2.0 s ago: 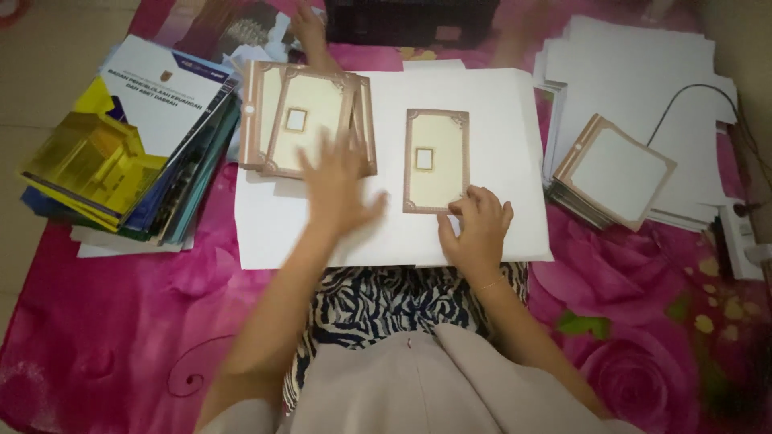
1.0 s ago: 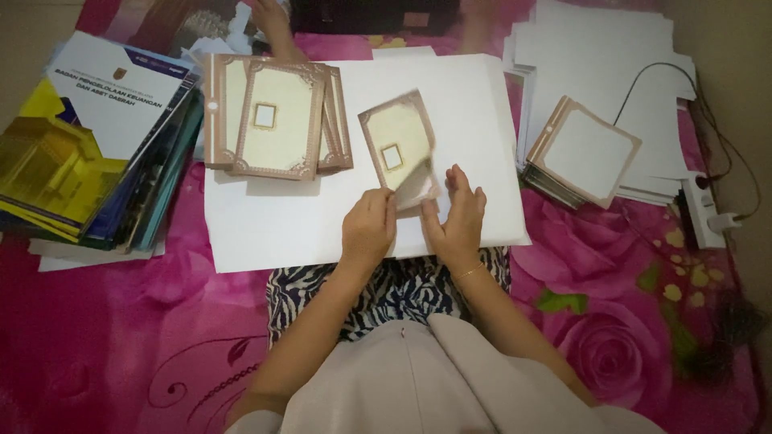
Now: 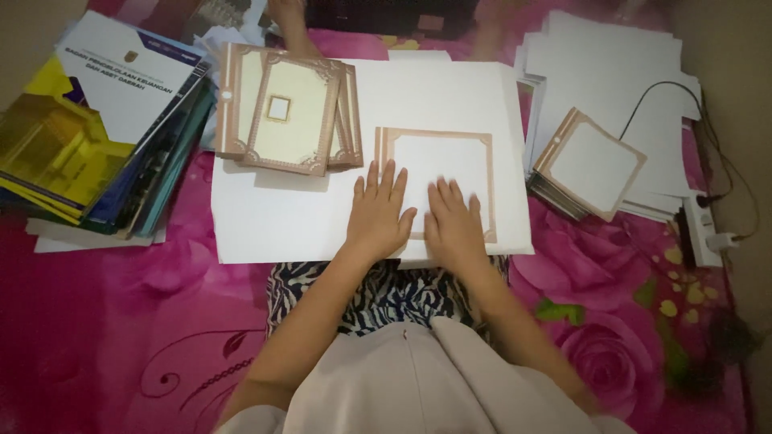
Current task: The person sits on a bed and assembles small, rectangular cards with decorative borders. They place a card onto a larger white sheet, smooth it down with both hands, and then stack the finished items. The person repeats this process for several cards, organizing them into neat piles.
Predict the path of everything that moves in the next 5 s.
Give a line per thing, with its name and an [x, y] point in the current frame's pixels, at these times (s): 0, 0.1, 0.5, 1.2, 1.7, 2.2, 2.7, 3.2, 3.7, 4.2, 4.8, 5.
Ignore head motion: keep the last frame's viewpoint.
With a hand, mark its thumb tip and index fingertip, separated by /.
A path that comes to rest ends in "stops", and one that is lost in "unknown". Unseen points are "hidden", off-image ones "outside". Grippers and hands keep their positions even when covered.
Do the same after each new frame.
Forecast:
right hand: [428, 212]/[430, 185] [425, 181]/[430, 155] [426, 232]/[431, 202] [424, 231]/[430, 202] [425, 214]/[432, 187] [423, 170]/[430, 146] [461, 258]/[472, 229] [423, 182]/[430, 155] [423, 160]/[428, 135] [421, 186]/[428, 160] [424, 205]/[430, 178] [425, 159]/[431, 134]

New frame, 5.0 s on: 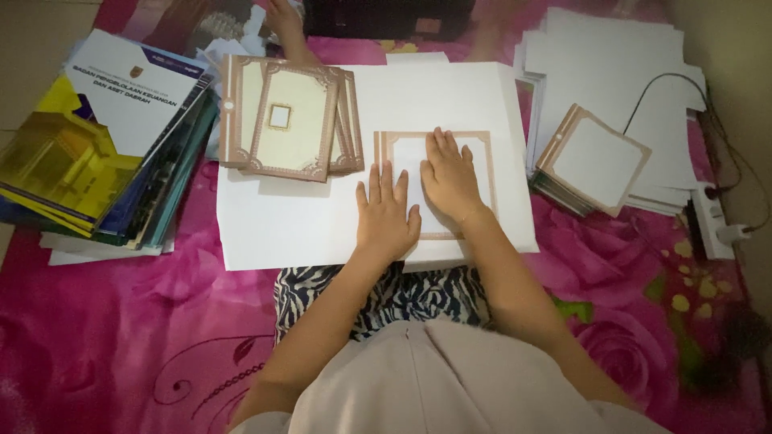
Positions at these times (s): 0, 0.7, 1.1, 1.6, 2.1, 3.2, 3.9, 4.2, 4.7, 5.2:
left hand: [414, 207]/[402, 174] [412, 208]/[400, 175] [410, 207]/[401, 174] [410, 208]/[401, 175] [410, 208]/[401, 175] [413, 207]/[402, 174] [412, 207]/[402, 175] [412, 208]/[402, 175] [412, 206]/[401, 175] [438, 258]/[409, 197]
right hand: [426, 161]/[431, 136] [437, 244]/[449, 214] [423, 171]/[429, 143] [424, 171]/[430, 144] [427, 221]/[433, 192] [427, 218]/[434, 188] [423, 180]/[432, 154] [423, 207]/[431, 175] [422, 163]/[429, 136] [427, 177]/[432, 151]

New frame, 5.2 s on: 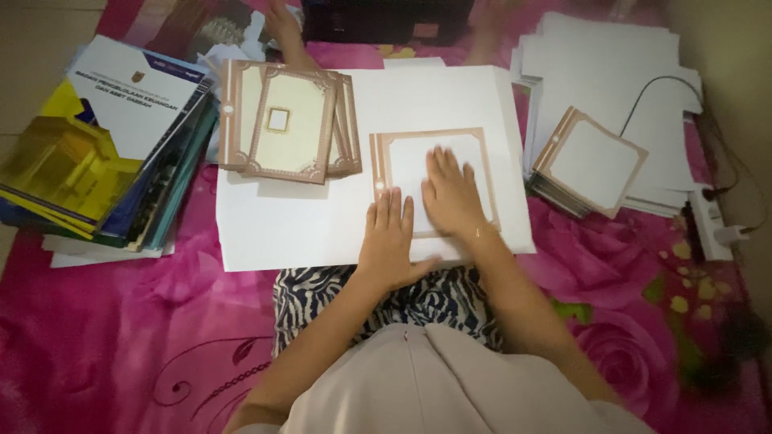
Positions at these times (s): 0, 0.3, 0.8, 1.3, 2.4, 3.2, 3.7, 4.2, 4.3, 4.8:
cream folding card with brown ornate border: [432, 183] [431, 188] [424, 197] [419, 191] stops
left hand: [437, 260]/[407, 200] [397, 243]/[404, 202] [383, 244]/[396, 208] [399, 274]/[392, 204] [440, 178]/[434, 143] [444, 242]/[443, 206] [443, 234]/[443, 194] [446, 198]/[439, 160] [444, 241]/[445, 203] [433, 231]/[429, 194]
right hand: [425, 180]/[430, 154] [423, 201]/[431, 173] [415, 245]/[429, 211] [406, 163]/[417, 138] [457, 194]/[463, 170] stops

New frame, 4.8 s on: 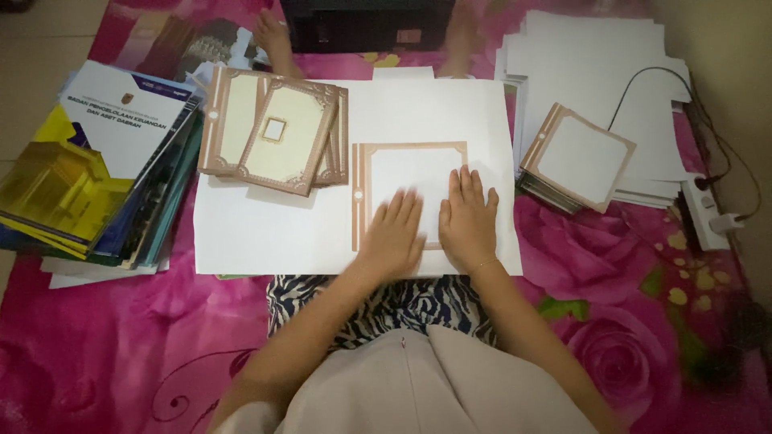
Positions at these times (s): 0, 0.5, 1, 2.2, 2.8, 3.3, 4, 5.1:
left hand: [422, 235]/[418, 197] [434, 255]/[431, 215] [432, 217]/[426, 181] [430, 206]/[426, 169] [419, 245]/[416, 208] [436, 259]/[431, 218] [434, 240]/[427, 204] [431, 243]/[430, 204]

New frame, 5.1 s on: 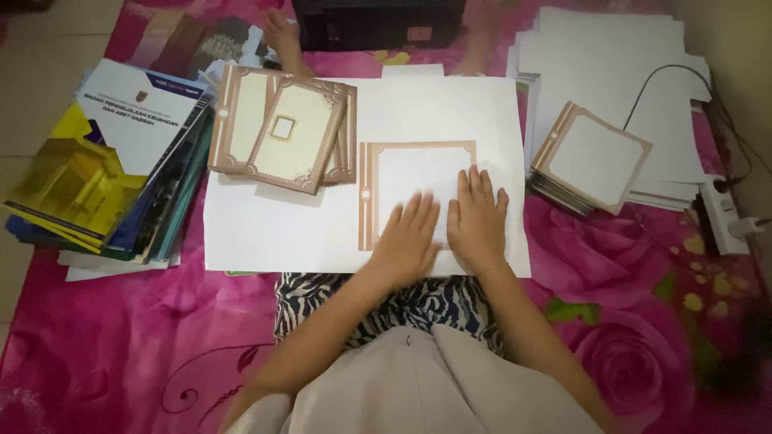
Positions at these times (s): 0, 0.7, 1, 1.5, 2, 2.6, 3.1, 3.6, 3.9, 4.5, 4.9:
cream folding card with brown ornate border: [297, 133] [297, 133] [297, 133] [297, 133] [297, 133] [297, 133] [297, 133] [299, 131] [306, 137] [313, 173] [312, 173]
left hand: [438, 243]/[436, 203] [437, 174]/[431, 142] [442, 258]/[444, 218] [437, 200]/[431, 162] [433, 181]/[425, 148] [439, 179]/[430, 146] [390, 267]/[379, 226] [288, 205]/[276, 150] [285, 189]/[289, 174] [314, 232]/[276, 206] [291, 224]/[272, 206]
right hand: [455, 200]/[461, 173] [455, 199]/[461, 173] [454, 200]/[462, 174] [455, 199]/[461, 173] [456, 199]/[461, 173] [454, 200]/[459, 175] [454, 201]/[460, 175] [456, 199]/[453, 196] [380, 207]/[376, 196] [348, 203]/[349, 177] [347, 203]/[354, 181]

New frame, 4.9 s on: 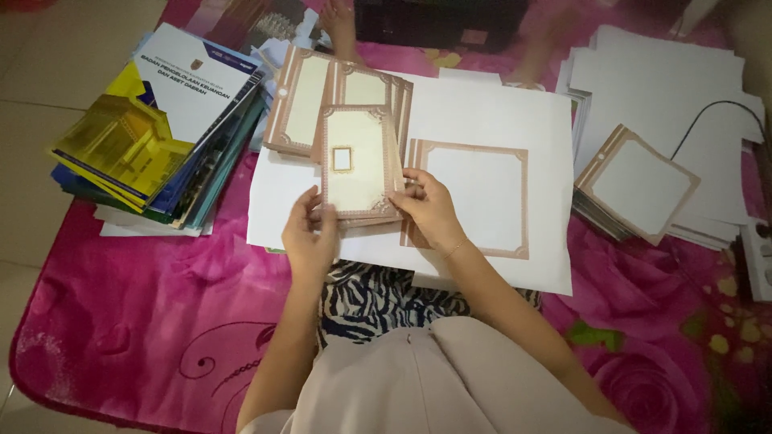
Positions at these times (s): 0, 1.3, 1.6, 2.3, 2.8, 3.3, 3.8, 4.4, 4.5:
cream folding card with brown ornate border: [359, 162] [489, 182] [482, 201] [473, 203] stops
cream folding card with brown ornate border: [363, 170] [324, 138] stops
left hand: [333, 209]/[317, 189] [463, 237]/[455, 243] [445, 229]/[412, 201] [415, 221]/[424, 198] [451, 204]/[444, 172] stops
right hand: [390, 195]/[399, 174] [468, 266]/[463, 228] [496, 250]/[477, 240] [468, 255]/[465, 244] [467, 247]/[462, 223] [463, 213]/[469, 185] [463, 186]/[471, 157] [463, 180]/[470, 153] [463, 188]/[470, 161]

